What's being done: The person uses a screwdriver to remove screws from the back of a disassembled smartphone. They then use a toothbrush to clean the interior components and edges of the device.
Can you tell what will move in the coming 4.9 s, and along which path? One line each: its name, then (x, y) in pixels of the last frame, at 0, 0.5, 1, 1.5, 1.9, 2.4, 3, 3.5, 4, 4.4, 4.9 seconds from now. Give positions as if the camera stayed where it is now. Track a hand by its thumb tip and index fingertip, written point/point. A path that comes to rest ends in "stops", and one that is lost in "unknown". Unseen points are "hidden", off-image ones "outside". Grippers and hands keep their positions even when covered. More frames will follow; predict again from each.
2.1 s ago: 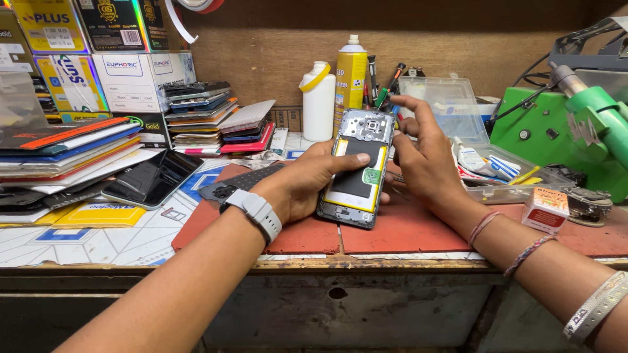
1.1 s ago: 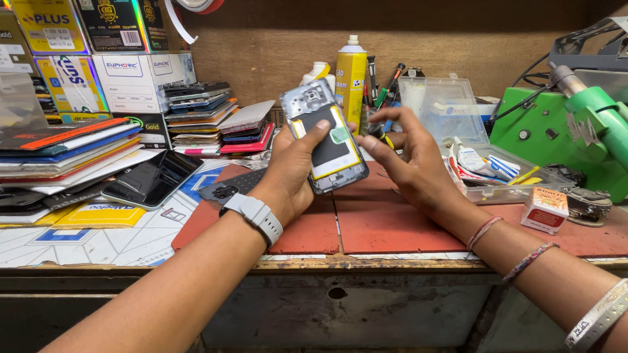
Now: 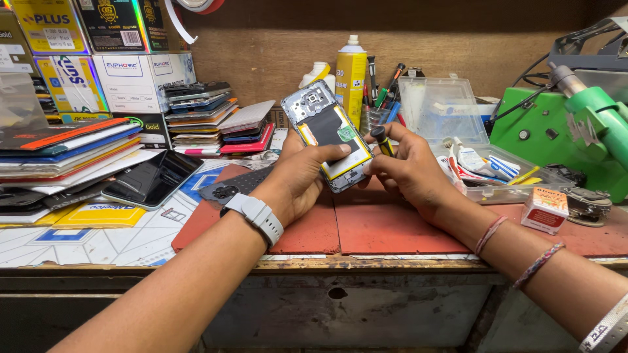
smartphone with back cover removed: (328, 136) (326, 141) (321, 143) (322, 155) (327, 162) (323, 157) (301, 144) (296, 144) stops
black and yellow screwdriver: (385, 144) (372, 148) (370, 152) (380, 195) stops
metal tweezers: hidden hidden hidden hidden (391, 176) (385, 144) (371, 156) (376, 169) (373, 174) (370, 178) (368, 182)
left hand: (345, 148)/(330, 118) (343, 156)/(324, 127) (336, 157)/(312, 126) (335, 167)/(304, 133) (338, 180)/(311, 135) (337, 176)/(300, 122) (320, 164)/(260, 112) (316, 162)/(256, 112) (316, 160)/(255, 108) (317, 161)/(257, 106) (316, 161)/(258, 104)
right hand: (369, 166)/(368, 140) (365, 170)/(365, 144) (368, 158)/(362, 148) (379, 163)/(379, 159) (400, 181)/(398, 174) (388, 151)/(399, 146) (358, 163)/(353, 149) (352, 176)/(351, 170) (355, 182)/(348, 172) (353, 185)/(346, 174) (349, 189)/(343, 179)

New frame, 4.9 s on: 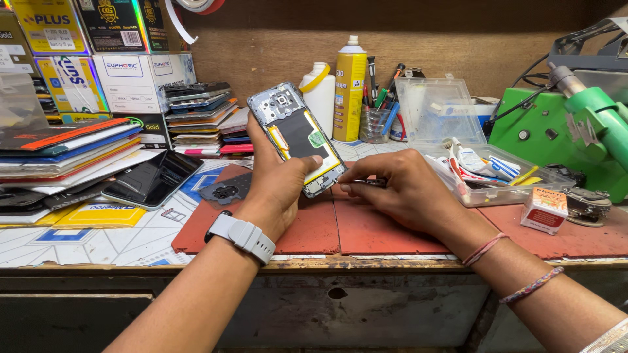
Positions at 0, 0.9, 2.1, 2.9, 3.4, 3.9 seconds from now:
smartphone with back cover removed: (296, 139) (296, 141) (298, 144) (304, 147) (315, 143) (316, 147)
left hand: (316, 161)/(258, 104) (315, 164)/(258, 103) (318, 162)/(262, 113) (321, 166)/(275, 113) (332, 169)/(282, 102) (332, 171)/(278, 108)
right hand: (349, 189)/(344, 179) (341, 195)/(344, 184) (391, 162)/(395, 154) (359, 189)/(372, 182) (378, 161)/(386, 160) (455, 160)/(462, 154)

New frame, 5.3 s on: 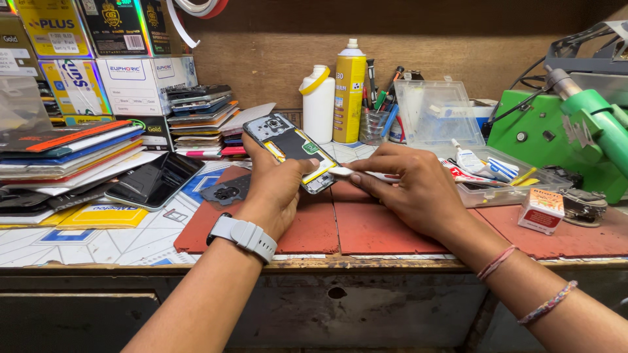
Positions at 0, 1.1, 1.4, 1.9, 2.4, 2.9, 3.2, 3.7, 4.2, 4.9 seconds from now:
smartphone with back cover removed: (292, 152) (294, 154) (293, 152) (292, 148) (294, 143) (300, 143) (300, 142) (298, 142) (282, 139) (295, 145)
black and yellow screwdriver: (374, 195) (374, 195) (374, 195) (374, 195) (374, 195) (374, 195) (374, 195) (374, 195) (374, 195) (371, 156)
white and red toothbrush: (378, 176) (371, 186) (379, 179) (380, 177) (387, 166) (388, 173) (387, 174) (386, 176) (379, 204) (380, 219)
left hand: (315, 168)/(257, 123) (315, 169)/(262, 120) (315, 170)/(263, 121) (315, 168)/(264, 119) (315, 156)/(272, 118) (320, 160)/(273, 108) (318, 161)/(273, 108) (317, 164)/(270, 107) (302, 157)/(254, 112) (317, 164)/(277, 121)
right hand: (358, 178)/(352, 164) (356, 183)/(353, 174) (357, 183)/(355, 172) (355, 183)/(354, 174) (374, 163)/(367, 148) (367, 173)/(361, 157) (366, 176)/(358, 160) (363, 184)/(354, 172) (365, 203)/(363, 201) (372, 166)/(375, 140)

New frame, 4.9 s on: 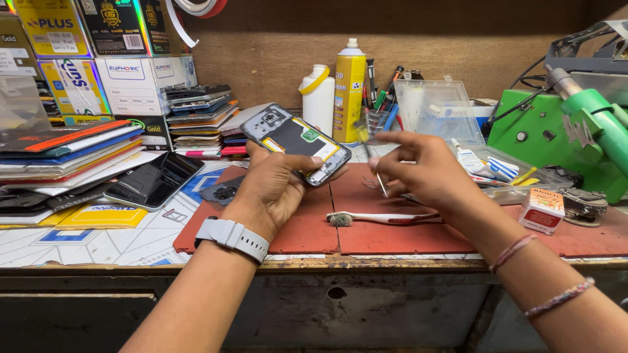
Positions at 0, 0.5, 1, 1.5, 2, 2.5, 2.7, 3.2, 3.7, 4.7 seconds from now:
smartphone with back cover removed: (295, 144) (304, 138) (308, 141) (309, 155) (314, 167) (314, 163) stops
black and yellow screwdriver: (371, 155) (396, 122) (395, 122) (378, 133) (376, 145) (374, 146) (374, 147) (376, 147) (374, 148) (380, 151)
left hand: (317, 163)/(277, 120) (327, 167)/(273, 100) (329, 169)/(285, 105) (326, 180)/(293, 127) (326, 183)/(302, 147) (326, 186)/(298, 142) stops
right hand: (372, 165)/(375, 139) (379, 153)/(424, 80) (376, 155)/(421, 82) (363, 164)/(395, 96) (365, 163)/(390, 113) (364, 159)/(388, 110) (363, 162)/(386, 110) (364, 162)/(388, 113) (364, 162)/(385, 114) (365, 161)/(395, 121)

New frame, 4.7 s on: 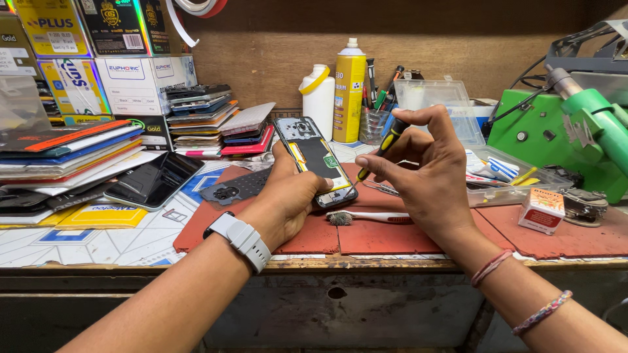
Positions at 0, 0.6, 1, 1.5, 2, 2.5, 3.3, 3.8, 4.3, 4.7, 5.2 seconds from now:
right hand: (365, 161)/(395, 121) (362, 164)/(381, 116) (367, 162)/(390, 117) stops

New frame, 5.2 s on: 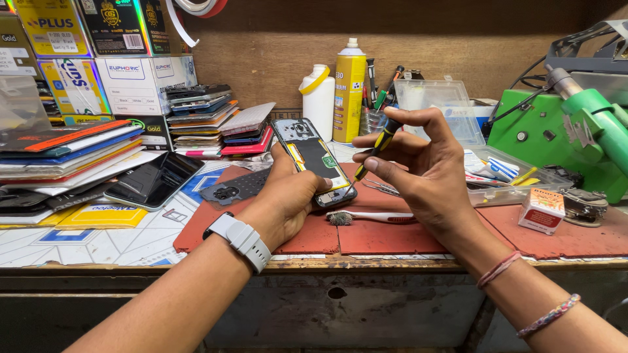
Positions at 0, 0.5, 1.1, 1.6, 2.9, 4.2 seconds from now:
left hand: (325, 185)/(291, 137) (326, 184)/(278, 140) (326, 184)/(283, 138) (326, 183)/(278, 142) stops

